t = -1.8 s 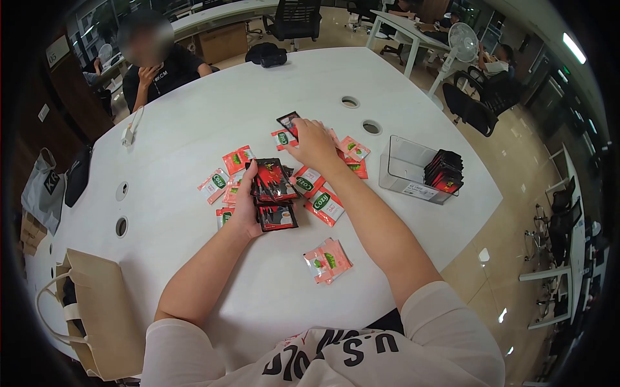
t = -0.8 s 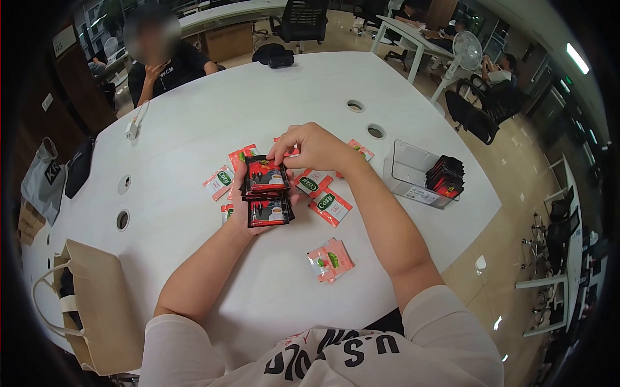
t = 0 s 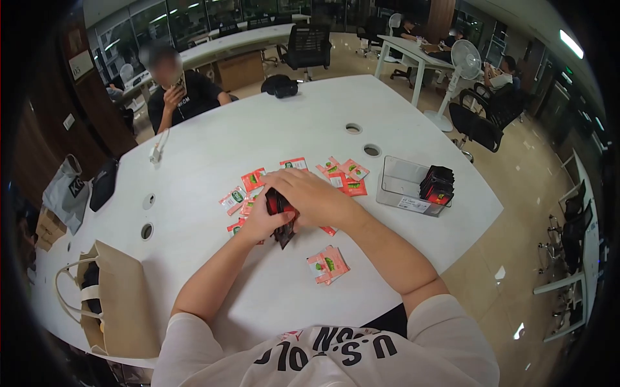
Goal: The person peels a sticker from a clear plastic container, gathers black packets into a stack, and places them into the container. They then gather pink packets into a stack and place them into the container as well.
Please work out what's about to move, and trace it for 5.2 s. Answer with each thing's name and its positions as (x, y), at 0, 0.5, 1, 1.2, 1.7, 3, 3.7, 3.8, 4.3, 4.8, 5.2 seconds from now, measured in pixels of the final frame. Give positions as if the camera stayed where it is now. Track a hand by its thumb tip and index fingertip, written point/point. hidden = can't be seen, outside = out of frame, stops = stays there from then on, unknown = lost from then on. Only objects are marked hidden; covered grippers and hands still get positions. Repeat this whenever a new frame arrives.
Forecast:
stack of black packets: (281, 213) (255, 256) (256, 258) (259, 256) (261, 256) (441, 161) (417, 173) (400, 187) (380, 209) (373, 212) (378, 216)
clear plastic container: (412, 189) (412, 189) (412, 189) (412, 189) (412, 189) (412, 189) (392, 221) (384, 231) (378, 245) stops
left hand: (290, 215)/(290, 189) (275, 271)/(245, 226) (274, 278)/(252, 230) (274, 282)/(252, 231) (275, 275)/(254, 230) (363, 226)/(375, 179) (390, 249)/(357, 197) (387, 264)/(354, 210) (364, 242)/(368, 200) (363, 227)/(367, 194) (367, 238)/(365, 197)
right hand: (296, 224)/(264, 182) (275, 266)/(239, 249) (254, 278)/(248, 233) (259, 275)/(250, 227) (258, 282)/(245, 236) (443, 152)/(460, 141) (405, 179)/(415, 148) (384, 202)/(400, 162) (365, 227)/(385, 183) (363, 227)/(378, 186) (380, 240)/(386, 207)

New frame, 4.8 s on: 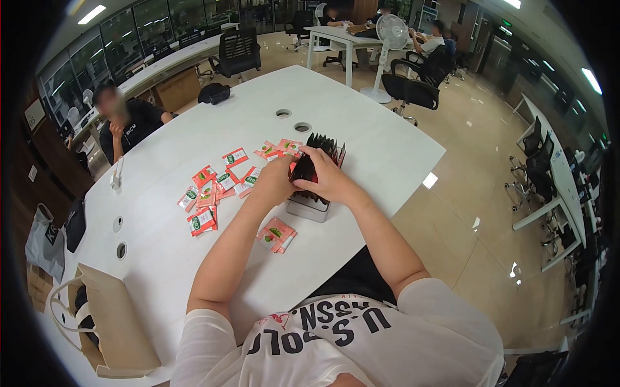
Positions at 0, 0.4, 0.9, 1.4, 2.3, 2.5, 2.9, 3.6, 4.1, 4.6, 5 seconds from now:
stack of black packets: (303, 171) (309, 174) (307, 169) (308, 171) (313, 172) (313, 173) (316, 173) (326, 173) stops
left hand: (299, 188)/(295, 158) (304, 196)/(294, 162) (307, 193)/(289, 176) (297, 191)/(289, 177) (302, 186)/(295, 163) (305, 183)/(296, 163) (305, 184)/(298, 168) (309, 186)/(318, 165) (309, 180)/(318, 163) (316, 183)/(325, 159) (318, 184)/(323, 168)
right hand: (297, 185)/(301, 147) (316, 193)/(312, 163) (304, 207)/(320, 201) (295, 225)/(325, 210) (308, 211)/(338, 196) (311, 210)/(338, 197) (314, 207)/(334, 199) (315, 202)/(338, 198) (314, 199)/(335, 197) (321, 200)/(340, 195) (329, 196)/(337, 190)

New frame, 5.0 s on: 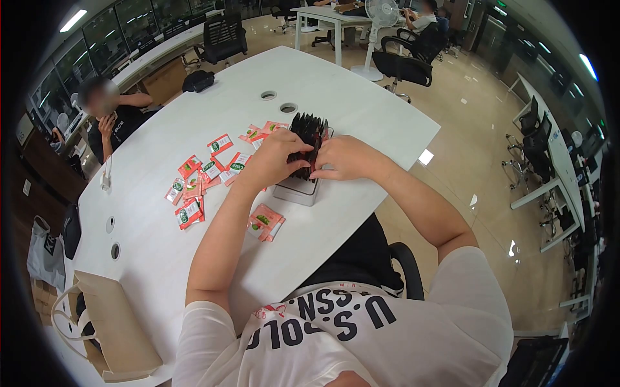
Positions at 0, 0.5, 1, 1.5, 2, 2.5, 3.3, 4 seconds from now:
stack of black packets: (305, 158) (305, 156) (311, 130) stops
clear plastic container: (300, 180) (300, 180) (300, 168) (301, 166) (298, 164) (314, 137) stops
small pile of pink packets: (265, 223) (265, 223) (265, 223) (265, 223) (265, 223) (264, 221) (198, 201) (194, 217)
left hand: (303, 166)/(308, 149) (305, 169)/(311, 145) (288, 161)/(290, 136) (284, 153)/(288, 139) (266, 145)/(271, 133) (258, 228)/(245, 195) (202, 206)/(189, 190) (201, 215)/(195, 216)
right hand: (316, 178)/(324, 172) (317, 172)/(326, 168) (290, 195)/(285, 186) (275, 205)/(293, 180) (286, 198)/(285, 177) (297, 160)/(302, 150) (224, 186)/(225, 176) (225, 175)/(225, 180)

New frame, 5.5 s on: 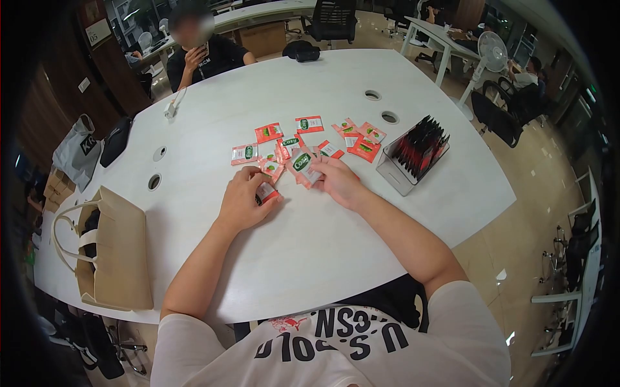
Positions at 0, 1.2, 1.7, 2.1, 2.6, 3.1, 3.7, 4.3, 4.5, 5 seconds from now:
small pile of pink packets: (265, 195) (253, 216) stops
stack of pink Cozy packets: (305, 166) (306, 160) (304, 163) (305, 177) (309, 156) (321, 149) (336, 140) (328, 152) (322, 154) (382, 120)
pink Cozy packet: (271, 169) (274, 177) (254, 154) (283, 174) hidden hidden hidden hidden hidden hidden
pink Cozy packet: (244, 154) (244, 154) (244, 154) (244, 154) (247, 153) (303, 145) hidden hidden hidden hidden
pink Cozy packet: hidden hidden hidden (290, 143) (290, 143) (290, 143) (283, 149) (313, 141) (322, 153) hidden
left hand: (279, 200)/(268, 182) (272, 192)/(271, 177) (241, 159)/(246, 160) (283, 190)/(275, 194) (246, 158)/(241, 144) (289, 153)/(288, 139) (282, 162)/(280, 163) (297, 152)/(300, 157) (303, 161)/(306, 167) (324, 154)/(321, 136)
right hand: (312, 163)/(305, 166) (317, 149)/(311, 151) (312, 156)/(309, 162) (291, 177)/(290, 166) (316, 157)/(311, 151) (327, 153)/(324, 145) (343, 143)/(338, 141) (332, 138)/(315, 143) (316, 151)/(312, 153) (381, 117)/(378, 105)

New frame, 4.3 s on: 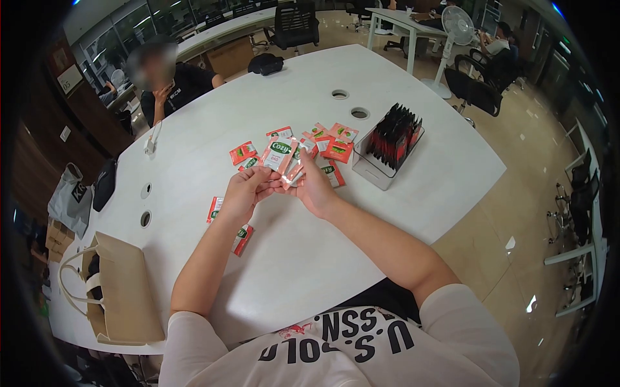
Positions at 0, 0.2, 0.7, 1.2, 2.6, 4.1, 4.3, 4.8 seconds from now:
stack of pink Cozy packets: (295, 163) (292, 166) (344, 119) (329, 127) (307, 142) (301, 140) (309, 138) (315, 134)
pink Cozy packet: (279, 155) (291, 165) hidden hidden hidden hidden hidden hidden
pink Cozy packet: hidden (309, 147) (306, 148) (268, 132) (290, 144) hidden hidden hidden
left hand: (266, 169)/(271, 172) (274, 177)/(278, 182) (297, 164)/(292, 146) (264, 142)/(262, 135) (295, 133)/(296, 139) (287, 131)/(280, 121) (278, 126)/(273, 122) (273, 117)/(280, 128)
right hand: (296, 149)/(282, 157) (285, 164)/(282, 166) (342, 117)/(338, 106) (323, 126)/(319, 116) (308, 140)/(309, 131) (317, 135)/(313, 127) (321, 132)/(317, 124) (329, 131)/(317, 124)

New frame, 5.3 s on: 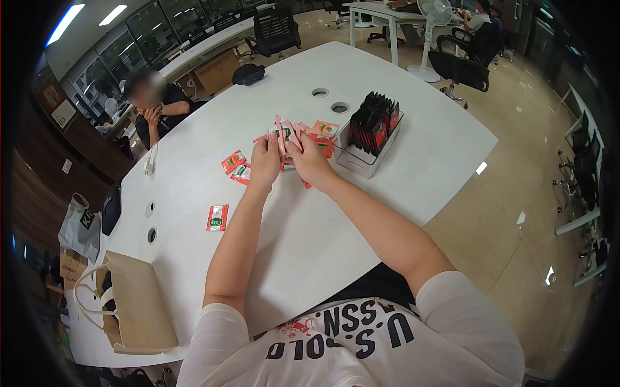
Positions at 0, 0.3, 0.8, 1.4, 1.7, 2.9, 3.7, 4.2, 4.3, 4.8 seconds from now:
stack of pink Cozy packets: (285, 138) (284, 139) (275, 146) (277, 154) (280, 159) (288, 159) (285, 161) (277, 157) (270, 154) (252, 155)
left hand: (274, 133)/(282, 141) (269, 132)/(289, 137) (278, 140)/(296, 135) (263, 137)/(286, 131) (264, 136)/(292, 142) (279, 144)/(308, 150) (283, 154)/(297, 153) (277, 148)/(288, 143) (266, 144)/(278, 140) (245, 144)/(255, 139)
right hand: (286, 142)/(284, 137) (283, 147)/(287, 140) (280, 161)/(280, 145) (277, 169)/(275, 140) (281, 181)/(279, 127) (280, 181)/(276, 128) (283, 184)/(276, 130) (285, 183)/(290, 120) (288, 177)/(298, 115) (286, 195)/(293, 170)

